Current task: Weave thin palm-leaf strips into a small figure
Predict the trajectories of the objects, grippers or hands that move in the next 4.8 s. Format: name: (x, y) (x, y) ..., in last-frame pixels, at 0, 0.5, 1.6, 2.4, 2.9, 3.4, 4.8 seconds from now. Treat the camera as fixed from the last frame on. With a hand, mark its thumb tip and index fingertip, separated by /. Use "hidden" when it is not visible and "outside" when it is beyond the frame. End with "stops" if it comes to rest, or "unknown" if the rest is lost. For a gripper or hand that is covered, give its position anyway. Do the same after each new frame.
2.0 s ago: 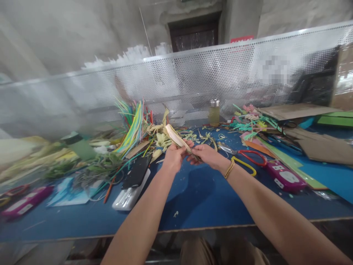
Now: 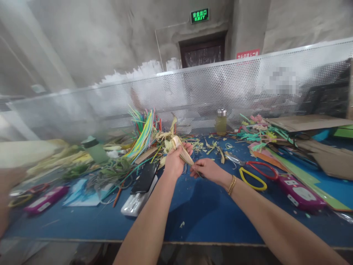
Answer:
pale yellow palm-leaf strip bundle: (184, 155) (182, 156) (194, 159) (189, 163) (190, 164) (190, 166) (190, 169)
scissors with red and yellow handles: (252, 170) (252, 170) (252, 170) (247, 171) (241, 172) (232, 175) (231, 173)
left hand: (184, 145)/(184, 145) (183, 144)/(183, 146) (202, 154)/(201, 160) (199, 154)/(197, 159) (196, 148)/(201, 155) (201, 152)/(202, 159) (203, 154)/(204, 160)
right hand: (191, 168)/(191, 172) (190, 173)/(189, 177) (201, 150)/(201, 156) (254, 173)/(252, 167) (232, 171)/(231, 161) (223, 180)/(225, 162) (224, 177)/(226, 162)

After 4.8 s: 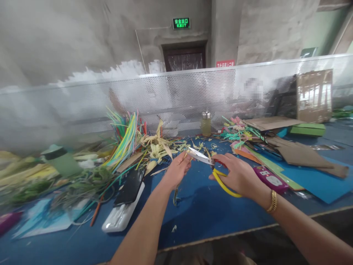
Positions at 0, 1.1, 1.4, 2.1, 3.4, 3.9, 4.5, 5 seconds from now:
pale yellow palm-leaf strip bundle: (180, 171) (179, 172) (178, 174) (184, 168) (178, 152) (181, 152) (194, 150) (184, 156)
scissors with red and yellow handles: (218, 170) (219, 176) (219, 177) (230, 163) (239, 167) stops
left hand: (193, 155)/(193, 160) (194, 159)/(195, 165) (194, 160)/(194, 166) (187, 156)/(188, 151) (174, 151)/(172, 151) (175, 149)/(172, 149) (183, 153)/(185, 158) (190, 160)/(189, 160)
right hand: (213, 175)/(213, 161) (211, 182)/(210, 166) (211, 184)/(209, 171) (228, 162)/(234, 160) (187, 164)/(188, 167) (186, 163)/(188, 165) (193, 153)/(195, 156) (191, 157)/(187, 156)

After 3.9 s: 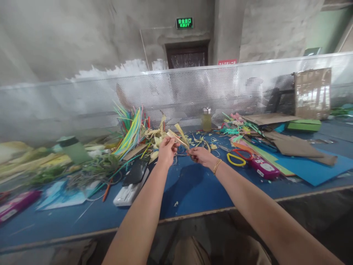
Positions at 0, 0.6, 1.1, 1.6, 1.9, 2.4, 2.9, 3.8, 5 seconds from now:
pale yellow palm-leaf strip bundle: (182, 142) (194, 140) (184, 146) (182, 149) (183, 143) (184, 144) (186, 144) (184, 145) (197, 146)
left hand: (176, 138)/(174, 139) (184, 141)/(186, 146) (190, 149)/(189, 149) (190, 150)/(186, 152) (191, 149)/(187, 151) (187, 145)/(185, 149) (187, 144)/(186, 147) (187, 146)/(186, 144) (191, 149)/(198, 143)
right hand: (187, 152)/(188, 155) (193, 143)/(195, 147) (192, 147)/(188, 146) (190, 149)/(187, 149) (188, 150)/(188, 151) (189, 147)/(189, 148) (192, 146)/(191, 146) (191, 146)/(190, 147) (196, 145)/(195, 146)

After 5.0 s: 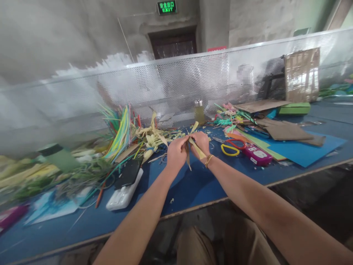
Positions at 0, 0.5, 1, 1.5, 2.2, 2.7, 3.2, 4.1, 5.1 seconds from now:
pale yellow palm-leaf strip bundle: (190, 141) (183, 139) (190, 146) (190, 139) (179, 143) (175, 141) (181, 142) (179, 142) (182, 143)
left hand: (184, 145)/(190, 137) (176, 140)/(181, 134) (183, 148)/(190, 139) (173, 143)/(175, 135) (182, 141)/(182, 142) (177, 141)/(176, 143) (180, 143)/(179, 143) (179, 146)/(179, 144) (180, 147)/(184, 146)
right hand: (189, 140)/(188, 141) (187, 139)/(185, 139) (192, 141)/(189, 141) (194, 139)/(192, 139) (183, 144)/(183, 144) (191, 140)/(192, 141) unknown

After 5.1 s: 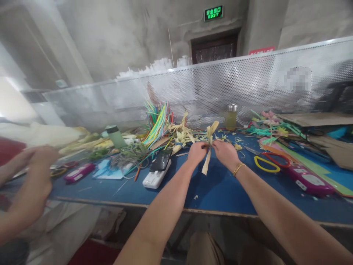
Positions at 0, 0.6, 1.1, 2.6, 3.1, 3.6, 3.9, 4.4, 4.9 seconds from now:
pale yellow palm-leaf strip bundle: (210, 144) (211, 144) (211, 143) (208, 143) (207, 143) (205, 143) (201, 141) (198, 141) (194, 139)
left hand: (207, 147)/(211, 147) (211, 147)/(211, 148) (212, 147)/(211, 148) (211, 144)/(210, 145) (210, 144)/(209, 145) (208, 143)/(207, 143) (205, 141)/(204, 142) (202, 139)/(200, 142) unknown
right hand: (214, 145)/(214, 147) (214, 147)/(214, 149) (214, 146)/(213, 149) (214, 145)/(213, 149) (212, 145)/(211, 149) (215, 145)/(215, 150) (213, 146)/(214, 151) (217, 146)/(217, 153) (220, 143)/(221, 152)

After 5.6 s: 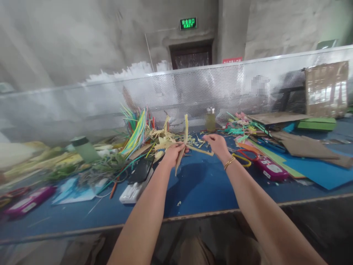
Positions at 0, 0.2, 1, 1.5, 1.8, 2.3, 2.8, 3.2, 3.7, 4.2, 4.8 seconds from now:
pale yellow palm-leaf strip bundle: (185, 144) (193, 147) (193, 146) (194, 151) (192, 152) (193, 151) (192, 150) (192, 150) (193, 153) (190, 153) (189, 152)
left hand: (186, 144)/(185, 144) (193, 148)/(191, 151) (195, 150)/(192, 155) (197, 152)/(195, 154) (194, 153)/(192, 155) (194, 153)/(192, 155) (195, 151)/(193, 154) (195, 152)/(193, 156) (195, 153)/(194, 157) (193, 153)/(191, 158) (193, 153)/(190, 157)
right hand: (205, 136)/(204, 138) (194, 147)/(192, 147) (191, 146)/(195, 150) (201, 137)/(206, 142) (209, 131)/(210, 136) (198, 145)/(195, 141) (197, 138)/(195, 142) (203, 134)/(202, 139) (208, 132)/(215, 140) (209, 130)/(207, 132) (209, 131)/(206, 134)

